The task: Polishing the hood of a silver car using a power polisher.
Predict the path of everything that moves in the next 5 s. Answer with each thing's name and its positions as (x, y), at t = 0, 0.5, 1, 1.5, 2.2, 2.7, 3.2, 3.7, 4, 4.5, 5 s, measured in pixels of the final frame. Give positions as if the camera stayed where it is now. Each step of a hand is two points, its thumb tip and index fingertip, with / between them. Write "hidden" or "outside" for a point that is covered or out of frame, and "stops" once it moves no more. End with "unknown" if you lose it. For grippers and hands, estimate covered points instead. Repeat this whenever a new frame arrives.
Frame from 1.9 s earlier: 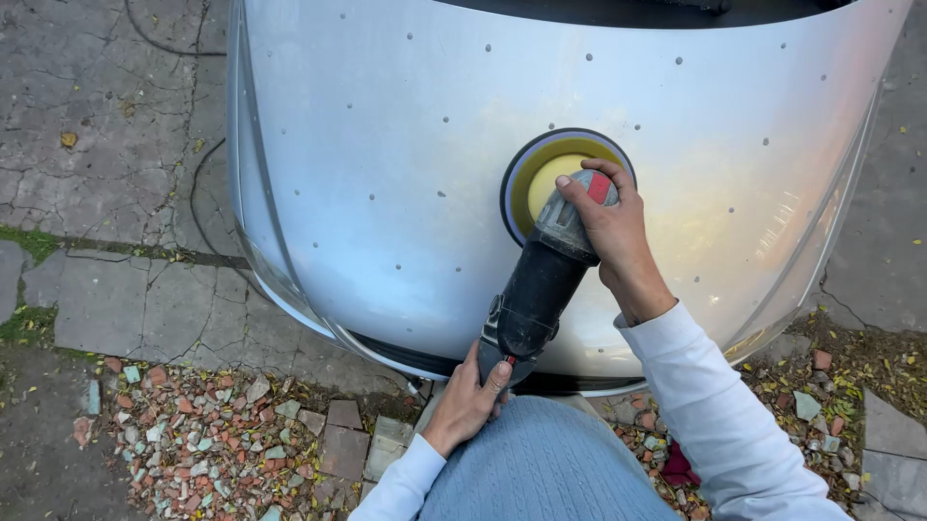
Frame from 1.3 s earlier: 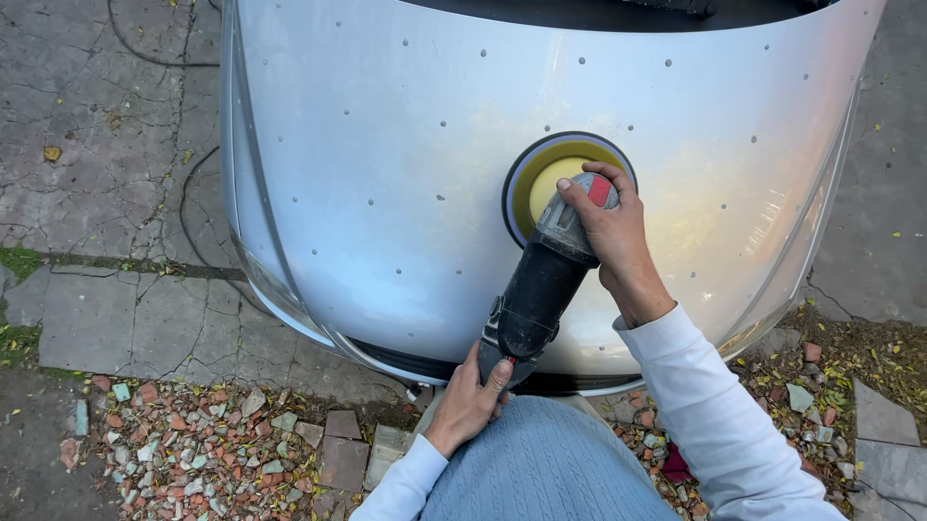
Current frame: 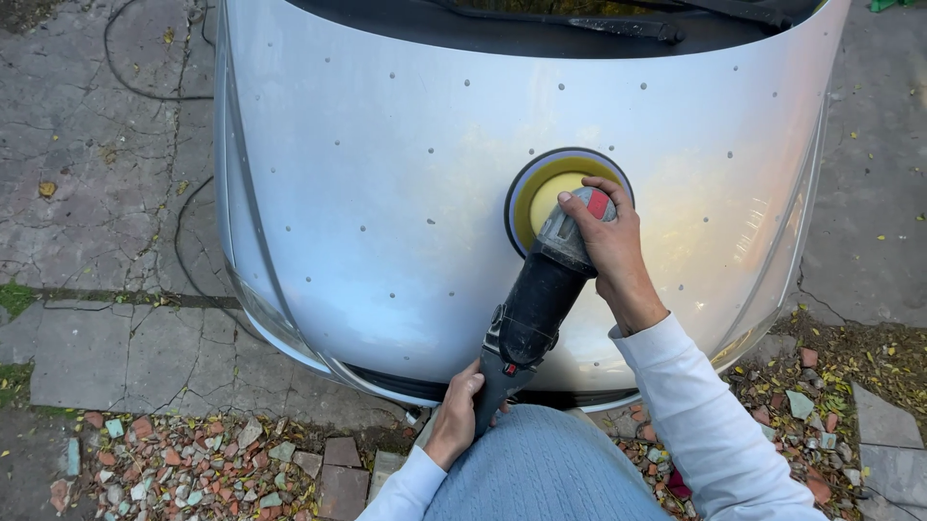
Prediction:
black power polisher with yellow pad: (552, 279) (558, 273) (559, 272) (570, 233) (519, 78) (401, 86) (396, 88) (503, 93) (560, 99) (549, 98) (467, 92)
left hand: (477, 377)/(510, 365) (517, 370)/(507, 373) (524, 374)/(505, 350) (497, 390)/(486, 315) (480, 212)/(477, 176) (405, 226)/(385, 194) (409, 223)/(385, 196) (484, 234)/(469, 193) (523, 236)/(515, 199) (520, 235)/(510, 198) (466, 236)/(445, 200)
right hand: (564, 199)/(581, 181) (571, 196)/(590, 181) (573, 196)/(591, 180) (606, 148)/(620, 140) outside outside outside outside (572, 10)/(580, 7) (557, 6)/(564, 4) outside

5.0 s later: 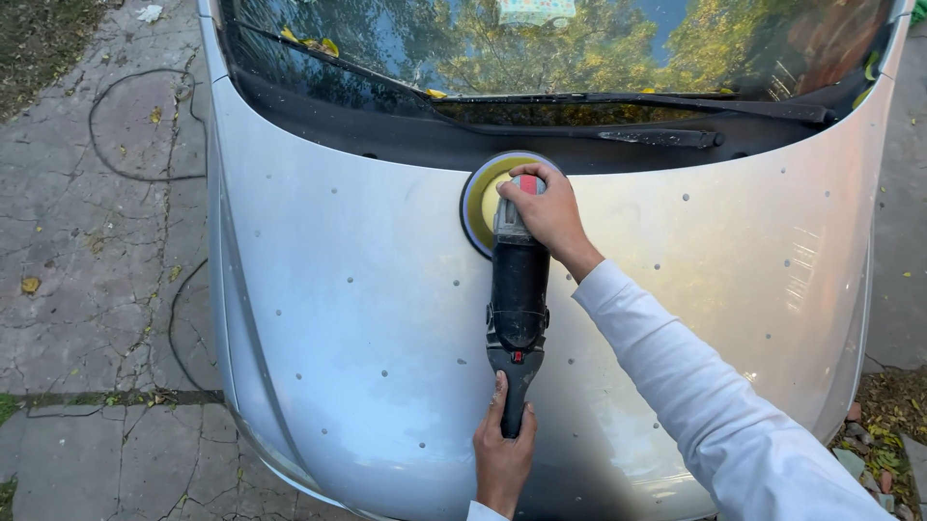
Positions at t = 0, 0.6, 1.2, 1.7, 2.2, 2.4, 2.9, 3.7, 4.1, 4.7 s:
black power polisher with yellow pad: (520, 271) (433, 285) (506, 289) (634, 304) (661, 328) (622, 328) (526, 338) (622, 350) (708, 354) (631, 346)
left hand: (528, 413)/(502, 372) (472, 420)/(436, 389) (524, 426)/(496, 392) (609, 441)/(594, 397) (624, 462)/(615, 417) (592, 465)/(578, 420) (532, 475)/(504, 439) (602, 490)/(583, 444) (656, 490)/(655, 440) (608, 484)/(590, 438)
right hand: (504, 188)/(512, 179) (395, 207)/(398, 195) (484, 207)/(478, 205) (642, 222)/(633, 215) (676, 249)/(668, 239) (631, 248)/(624, 240) (514, 261)/(507, 256) (628, 272)/(619, 267) (730, 281)/(721, 272) (639, 267)/(631, 259)

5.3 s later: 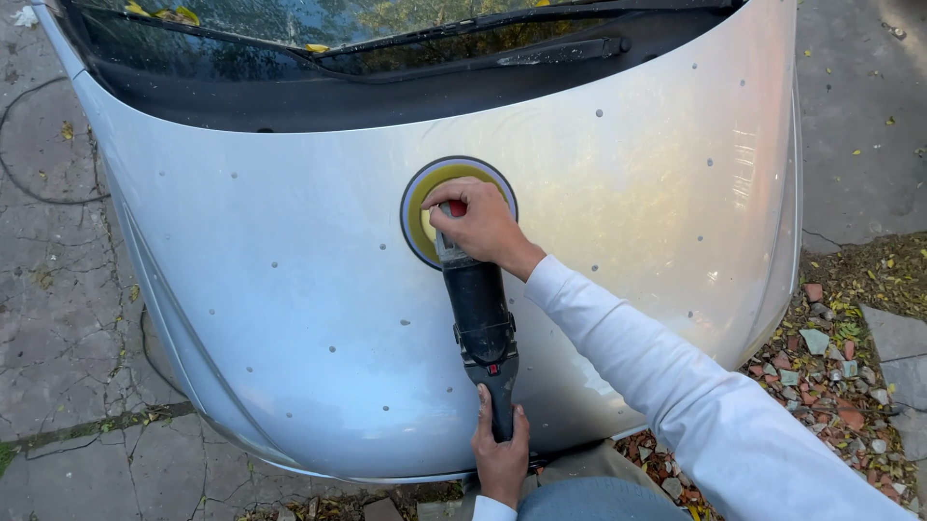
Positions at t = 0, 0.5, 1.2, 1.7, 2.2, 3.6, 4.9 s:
black power polisher with yellow pad: (474, 285) (541, 286) (459, 316) (514, 306) (648, 303) (502, 331) (527, 312)
left hand: (519, 415)/(483, 384) (547, 427)/(524, 388) (501, 441)/(464, 414) (537, 439)/(506, 406) (617, 439)/(609, 393) (538, 459)/(508, 428) (540, 447)/(517, 408)
right hand: (434, 214)/(427, 209) (529, 207)/(521, 202) (422, 248)/(418, 241) (491, 231)/(486, 227) (661, 222)/(651, 215) (468, 258)/(463, 255) (508, 231)/(499, 225)

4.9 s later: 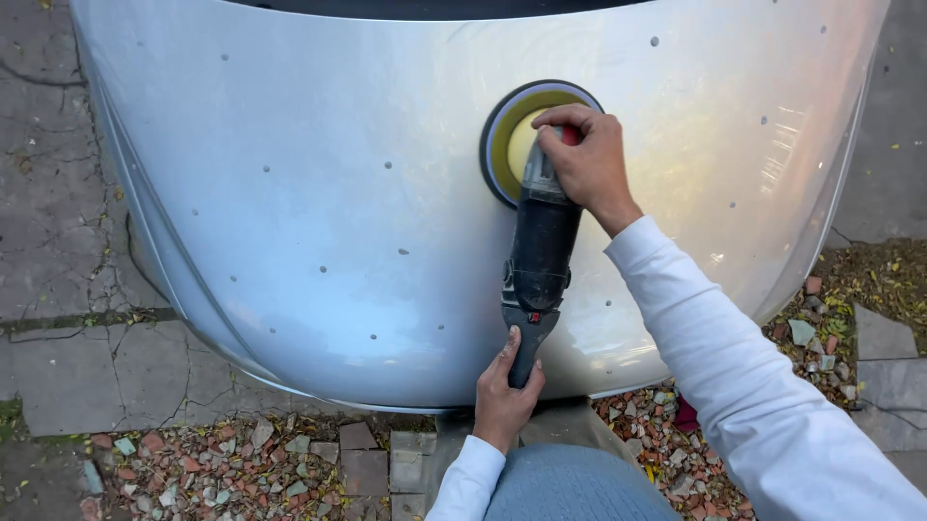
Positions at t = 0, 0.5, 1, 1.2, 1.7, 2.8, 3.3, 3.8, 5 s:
black power polisher with yellow pad: (546, 227) (420, 245) (463, 237) (496, 232) (608, 224) (470, 232) (367, 248) (409, 237) (685, 235)
left hand: (535, 366)/(519, 326) (468, 371)/(435, 342) (497, 370)/(467, 338) (516, 368)/(490, 334) (576, 364)/(568, 323) (490, 368)/(461, 334) (417, 372)/(381, 349) (404, 367)/(374, 339) (596, 351)/(596, 309)
right hand: (543, 134)/(533, 127) (366, 160)/(361, 155) (422, 148)/(419, 143) (465, 138)/(463, 134) (623, 128)/(612, 119) (442, 137)/(435, 130) (305, 164)/(305, 159) (408, 161)/(397, 144) (764, 172)/(729, 151)

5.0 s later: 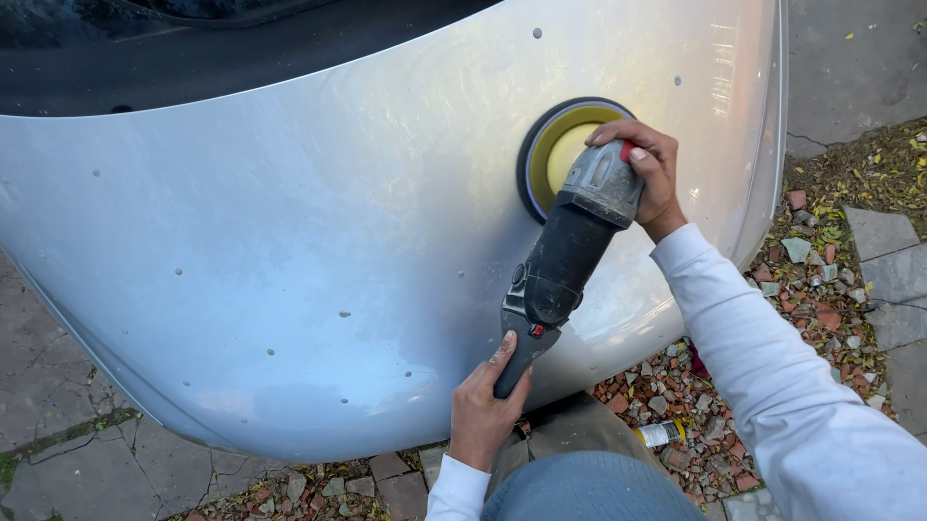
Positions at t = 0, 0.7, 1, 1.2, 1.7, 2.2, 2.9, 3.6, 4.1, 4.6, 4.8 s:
black power polisher with yellow pad: (577, 240) (351, 294) (376, 270) (439, 238) (594, 154) (514, 124) (296, 235) (367, 198) (522, 140) (596, 120) (561, 130)
left hand: (524, 374)/(513, 334) (403, 414)/(366, 396) (421, 397)/(383, 372) (455, 375)/(421, 343) (553, 304)/(540, 260) (516, 288)/(487, 248) (387, 364)/(344, 346) (439, 341)/(394, 317) (530, 302)/(497, 262) (569, 282)/(551, 241) (551, 293)/(526, 253)
right hand: (632, 160)/(597, 143) (317, 219)/(288, 214) (351, 187)/(321, 181) (442, 146)/(411, 140) (650, 58)/(607, 48) (543, 8)/(499, 4) (234, 141)/(203, 146) (328, 93)/(293, 98) (542, 26)/(498, 21) (646, 10)/outside (599, 16)/(562, 4)

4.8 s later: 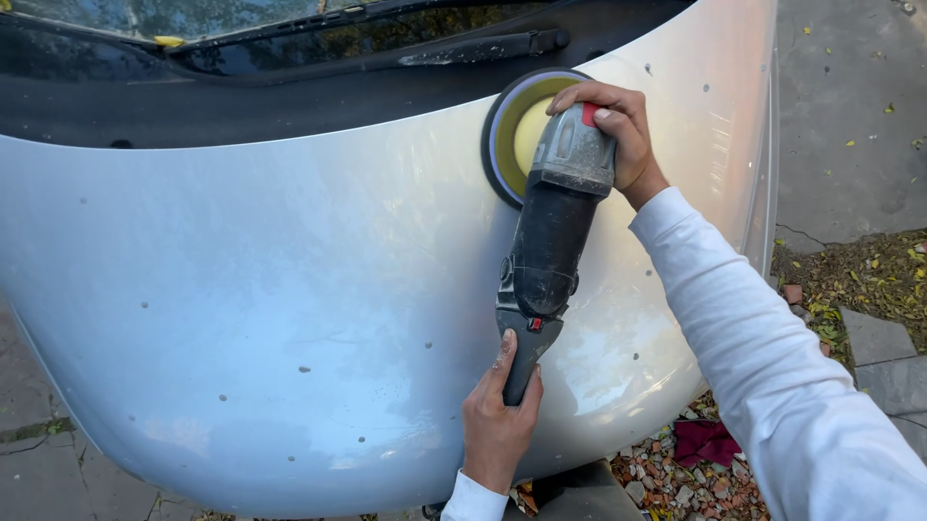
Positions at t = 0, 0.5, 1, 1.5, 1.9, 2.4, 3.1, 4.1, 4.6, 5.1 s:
black power polisher with yellow pad: (555, 219) (378, 270) (220, 304) (329, 271) (439, 246) (572, 220) (484, 240) (242, 323) (411, 289) (547, 305)
left hand: (533, 377)/(511, 333) (428, 417)/(385, 389) (321, 436)/(269, 414) (397, 417)/(352, 384) (469, 403)/(431, 368) (556, 381)/(533, 332) (500, 399)/(466, 357) (352, 449)/(303, 426) (462, 432)/(422, 395) (525, 450)/(510, 403)
right hand: (598, 119)/(564, 103) (356, 174)/(324, 174) (141, 211)/(115, 218) (289, 167)/(252, 171) (435, 142)/(396, 136) (616, 110)/(570, 99) (496, 134)/(454, 128) (160, 236)/(137, 246) (391, 193)/(357, 190) (589, 224)/(551, 208)

